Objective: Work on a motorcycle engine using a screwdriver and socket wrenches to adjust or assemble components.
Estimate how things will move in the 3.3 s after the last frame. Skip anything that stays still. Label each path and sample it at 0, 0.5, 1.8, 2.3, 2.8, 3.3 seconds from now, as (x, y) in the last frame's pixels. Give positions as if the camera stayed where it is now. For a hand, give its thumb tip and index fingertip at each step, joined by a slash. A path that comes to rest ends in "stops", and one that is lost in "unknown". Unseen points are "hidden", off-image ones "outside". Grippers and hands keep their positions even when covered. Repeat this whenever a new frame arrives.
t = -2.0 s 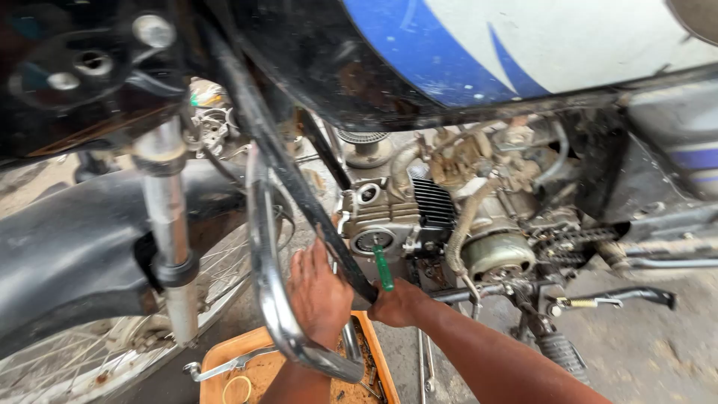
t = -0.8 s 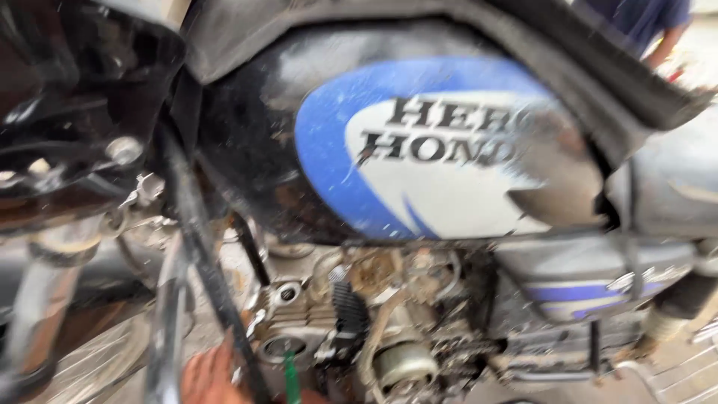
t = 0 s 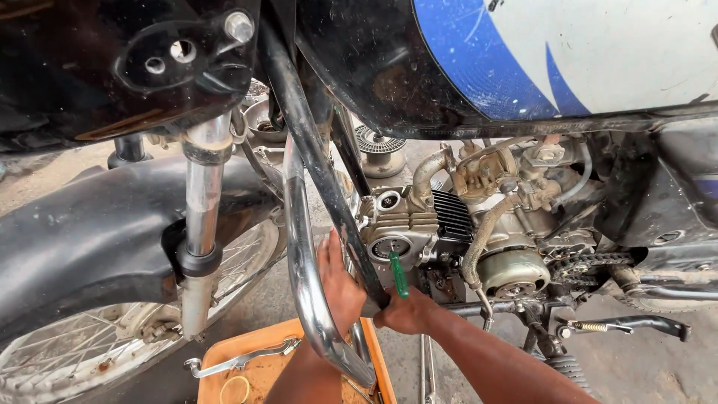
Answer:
left hand: (363, 266)/(330, 227) (360, 285)/(332, 249) (362, 277)/(357, 214) (359, 269)/(341, 236) (358, 260)/(338, 232) (358, 262)/(343, 224)
right hand: (375, 324)/(385, 311) (367, 324)/(374, 310) (390, 324)/(402, 325) (385, 325)/(402, 330) (390, 319)/(404, 324) (386, 325)/(399, 320)

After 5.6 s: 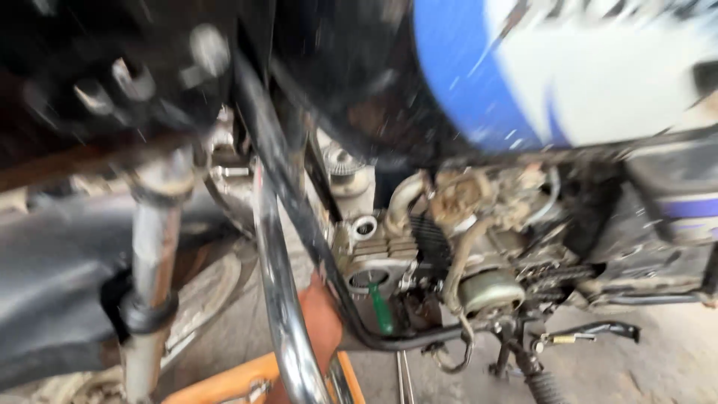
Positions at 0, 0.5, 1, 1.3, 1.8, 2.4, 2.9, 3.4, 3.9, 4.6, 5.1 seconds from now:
silver ring wrench: hidden (325, 265) (324, 272) (335, 256) (340, 262) (334, 261) (325, 278) (334, 288) (342, 265) (336, 271) (337, 264)
left hand: (348, 307)/(348, 296) (334, 285)/(323, 260) (338, 284)/(326, 257) (337, 296)/(330, 278) (338, 288)/(332, 285) (335, 286)/(334, 281) (331, 286)/(327, 282) (340, 298)/(332, 266) (344, 300)/(339, 273) (344, 300)/(322, 280) (340, 308)/(329, 300)

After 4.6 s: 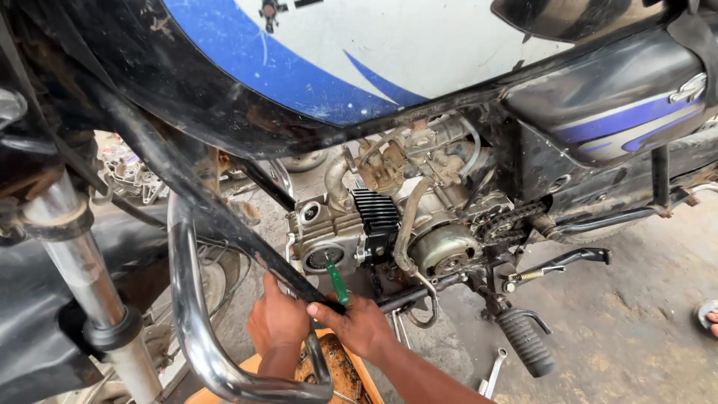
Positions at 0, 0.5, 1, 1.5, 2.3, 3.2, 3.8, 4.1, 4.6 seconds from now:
silver ring wrench: (287, 267) (293, 258) (278, 289) (285, 301) (293, 296) (264, 277) (282, 252) stops
left hand: (300, 293)/(275, 279) (302, 300)/(292, 295) (285, 306)/(285, 291) (301, 314)/(301, 299) (301, 293)/(288, 287) (276, 288)/(266, 273) (289, 275)/(283, 232) (298, 292)/(277, 239) (293, 274)/(277, 269)
right hand: (310, 311)/(327, 308) (311, 311)/(331, 308) (308, 319)/(330, 303) (305, 316)/(326, 309) (309, 310)/(332, 306) (308, 314)/(330, 307) (308, 318)/(329, 311) (306, 323)/(329, 311) (302, 327)/(337, 308)

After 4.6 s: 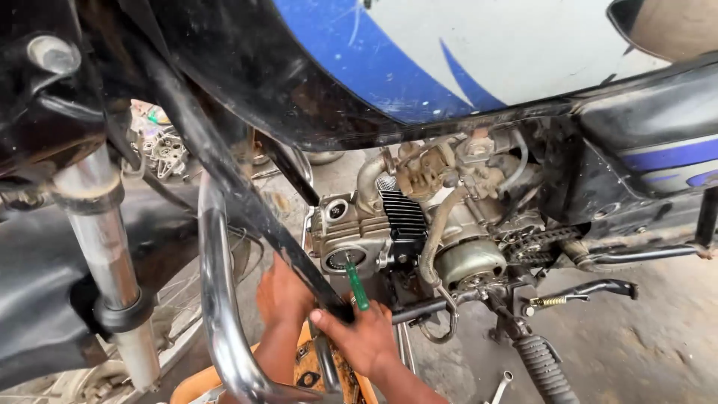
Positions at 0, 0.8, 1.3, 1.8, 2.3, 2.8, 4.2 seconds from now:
silver ring wrench: (304, 241) (306, 235) (300, 239) (306, 251) (310, 250) (308, 249) (302, 286)
left hand: (308, 264)/(291, 257) (306, 266)/(295, 265) (295, 261)/(293, 260) (306, 279)/(313, 282) (316, 273)/(310, 243) (316, 261)/(300, 250) (313, 296)/(309, 278)
right hand: (315, 319)/(350, 303) (318, 319)/(355, 303) (314, 316)/(351, 296) (317, 321)/(349, 301) (322, 316)/(348, 303) (322, 309)/(347, 296) (321, 307)/(358, 291)

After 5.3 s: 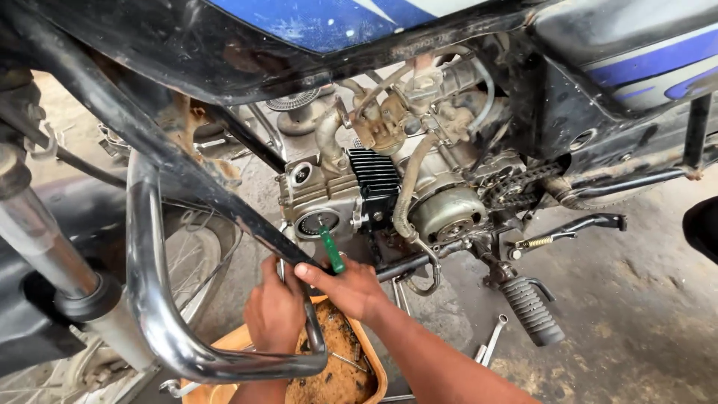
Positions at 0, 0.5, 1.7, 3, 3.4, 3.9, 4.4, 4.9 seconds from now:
silver ring wrench: (280, 267) (285, 261) (282, 260) (285, 240) (285, 225) (267, 216) (277, 246) (275, 222)
left hand: (290, 267)/(276, 258) (293, 260)/(274, 251) (287, 266)/(284, 250) (301, 246)/(255, 219) (294, 251)/(268, 233) (277, 233)/(268, 213) (289, 254)/(261, 198) (286, 257)/(275, 239)
right hand: (299, 274)/(324, 268) (299, 273)/(326, 270) (299, 279)/(329, 274) (301, 278)/(331, 276) (303, 270)/(324, 272) (297, 279)/(323, 286) (299, 280)/(325, 288) (299, 280)/(323, 282)

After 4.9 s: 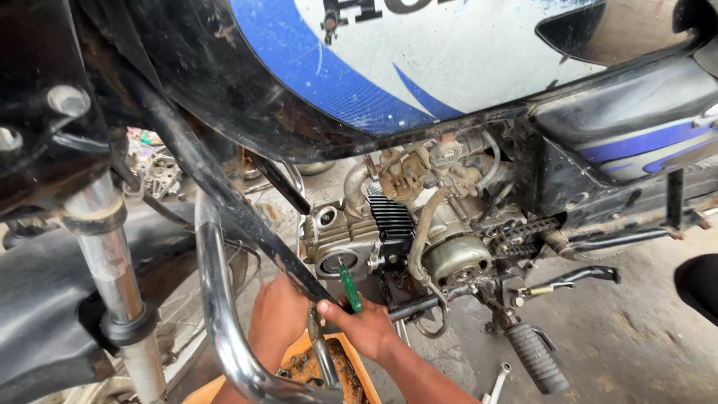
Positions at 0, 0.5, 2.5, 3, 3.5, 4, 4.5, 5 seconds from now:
left hand: (309, 283)/(297, 265) (305, 282)/(300, 287) (213, 328)/(225, 324) (281, 307)/(261, 285) (275, 340)/(263, 320) (281, 346)/(272, 320) (284, 348)/(270, 330) (297, 304)/(269, 274)

